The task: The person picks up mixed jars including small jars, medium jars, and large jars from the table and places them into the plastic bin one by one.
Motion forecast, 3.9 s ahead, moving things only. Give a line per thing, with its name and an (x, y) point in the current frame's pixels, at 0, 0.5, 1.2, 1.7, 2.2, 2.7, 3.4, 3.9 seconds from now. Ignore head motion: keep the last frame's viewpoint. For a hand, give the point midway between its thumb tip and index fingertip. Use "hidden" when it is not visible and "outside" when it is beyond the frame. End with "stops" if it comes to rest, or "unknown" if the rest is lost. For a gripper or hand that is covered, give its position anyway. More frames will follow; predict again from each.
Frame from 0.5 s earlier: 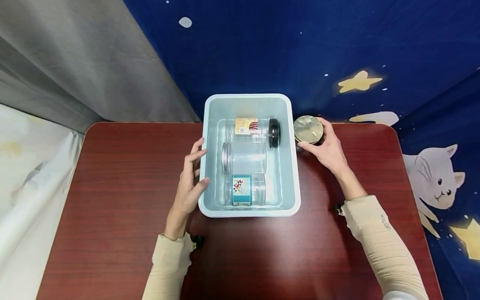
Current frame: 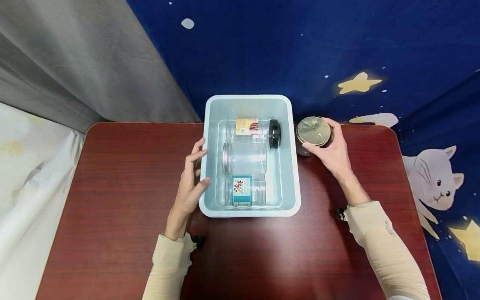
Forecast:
clear jar with gold lid: (312, 136) (317, 137) (317, 136) (318, 132) (315, 129) (311, 127) (301, 117) (290, 116)
right hand: (311, 131) (314, 131) (317, 127) (318, 123) (316, 118) (312, 116) (295, 105) (278, 106)

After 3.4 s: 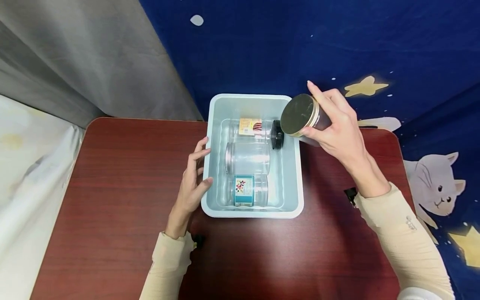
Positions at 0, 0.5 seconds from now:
clear jar with gold lid: (307, 119) (296, 117)
right hand: (302, 107) (285, 107)

